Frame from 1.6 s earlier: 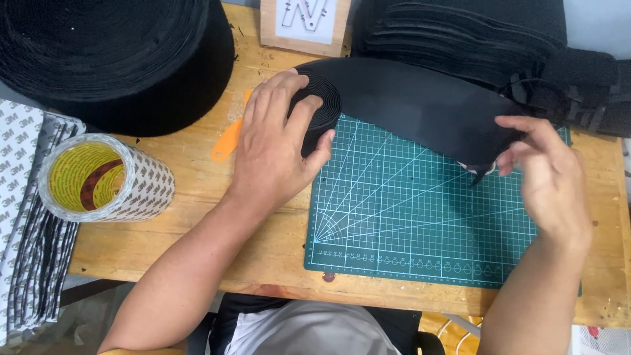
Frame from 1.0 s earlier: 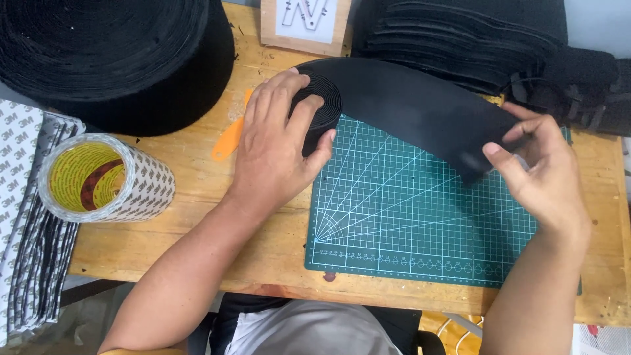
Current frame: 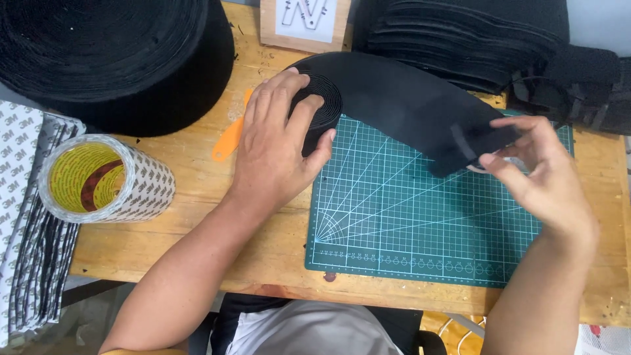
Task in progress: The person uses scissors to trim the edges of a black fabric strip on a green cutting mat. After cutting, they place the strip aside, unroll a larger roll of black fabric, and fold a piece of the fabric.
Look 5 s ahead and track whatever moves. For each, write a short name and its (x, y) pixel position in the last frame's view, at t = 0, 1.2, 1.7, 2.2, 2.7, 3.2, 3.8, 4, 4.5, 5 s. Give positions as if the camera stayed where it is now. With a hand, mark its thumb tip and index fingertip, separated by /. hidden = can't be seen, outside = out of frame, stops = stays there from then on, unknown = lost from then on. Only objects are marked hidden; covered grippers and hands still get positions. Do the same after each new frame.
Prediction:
small black fabric roll: (314, 106) (313, 108) (314, 102) (313, 106) (296, 106) (284, 109) (300, 114) (300, 111) (295, 113) (288, 116)
black fabric strip: (419, 105) (414, 100) (458, 103) (478, 142) (477, 135) (469, 133) (453, 129) (420, 123) (441, 136) (433, 133)
left hand: (329, 127)/(320, 101) (322, 138)/(318, 109) (341, 137)/(307, 104) (345, 140)/(299, 95) (305, 135)/(289, 88) (295, 135)/(286, 101) (306, 146)/(313, 108) (296, 142)/(315, 106) (265, 120)/(301, 113) (250, 91)/(286, 67)
right hand: (485, 158)/(497, 124) (450, 124)/(476, 110) (535, 129)/(598, 95) (581, 190)/(613, 170) (601, 202)/(624, 221) unknown

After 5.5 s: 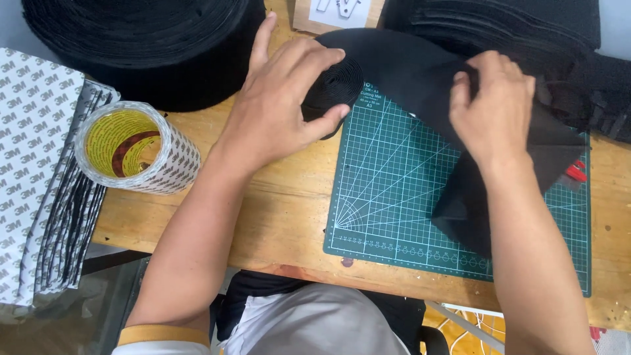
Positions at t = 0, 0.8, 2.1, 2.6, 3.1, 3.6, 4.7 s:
small black fabric roll: (331, 91) (329, 92) (331, 106) (337, 107) (341, 112) (346, 114) (326, 101)
black fabric strip: (483, 123) (516, 137) (527, 130) (515, 124) (511, 128) (511, 128) (514, 134)
left hand: (347, 106)/(340, 57) (327, 128)/(324, 98) (345, 130)/(348, 76) (345, 132)/(350, 78) (346, 137)/(356, 83) (346, 136)/(359, 87) (336, 119)/(337, 69)
right hand: (465, 76)/(471, 67) (556, 109)/(555, 100) (383, 96)/(389, 92) (378, 97)/(382, 96) (386, 108)/(398, 106) (395, 117)/(409, 114) (396, 123)/(461, 57)

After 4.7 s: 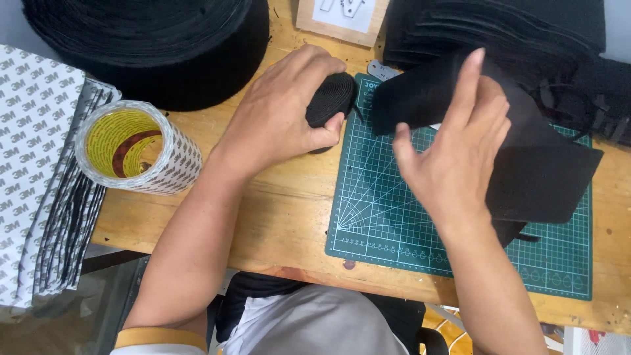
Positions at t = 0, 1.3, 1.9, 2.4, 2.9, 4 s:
small black fabric roll: (329, 104) (328, 26) hidden hidden hidden hidden
black fabric strip: (518, 138) (498, 153) (498, 153) (498, 153) (488, 149) (489, 159)
left hand: (340, 122)/(341, 71) (260, 50)/(280, 28) (300, 57)/(301, 58) (353, 113)/(353, 87) (431, 171)/(428, 93) (437, 160)/(445, 104)
right hand: (400, 126)/(467, 62) (311, 68)/(344, 18) unknown

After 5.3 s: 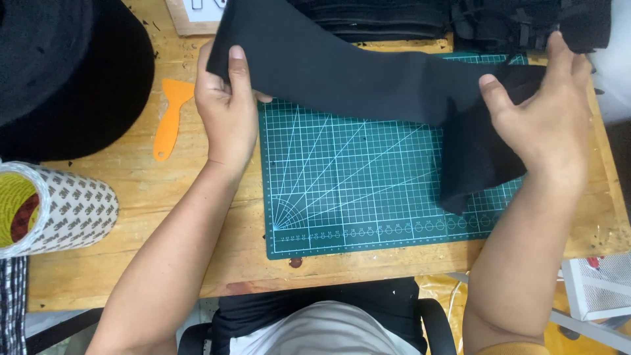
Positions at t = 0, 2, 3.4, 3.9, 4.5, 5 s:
black fabric strip: (404, 89) (450, 56) (334, 55) (314, 66) (317, 88) (301, 94)
left hand: (234, 51)/(234, 38) (272, 77)/(235, 33) (347, 136)/(345, 106) (333, 118)/(336, 117) (351, 147)/(336, 70) (336, 135)/(329, 78)
right hand: (488, 80)/(559, 34) (582, 50)/outside (406, 91)/(411, 61) (345, 150)/(374, 63) (348, 154)/(377, 77) (382, 135)/(396, 83)

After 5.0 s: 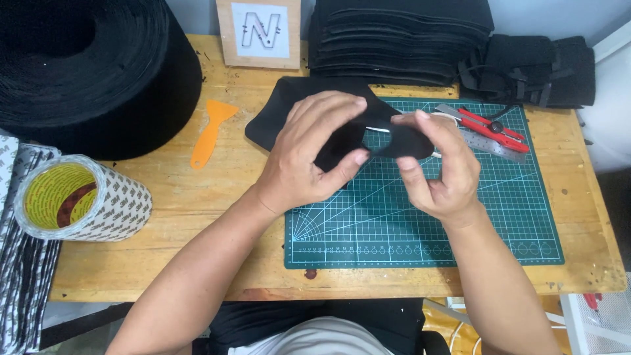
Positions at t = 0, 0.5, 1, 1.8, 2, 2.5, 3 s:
black fabric strip: (335, 120) (334, 115) (339, 116) (331, 116) (327, 111) (326, 114) (318, 114)
left hand: (366, 154)/(363, 109) (368, 148)/(362, 130) (362, 137)/(359, 130) (364, 144)/(357, 130) (363, 142)/(358, 123) (382, 171)/(359, 122) (378, 167)/(373, 119)
right hand: (402, 158)/(416, 117) (412, 144)/(404, 110) (412, 142)/(423, 97) (375, 152)/(382, 142) (382, 158)/(384, 136) (372, 155)/(394, 129) (381, 157)/(380, 119)

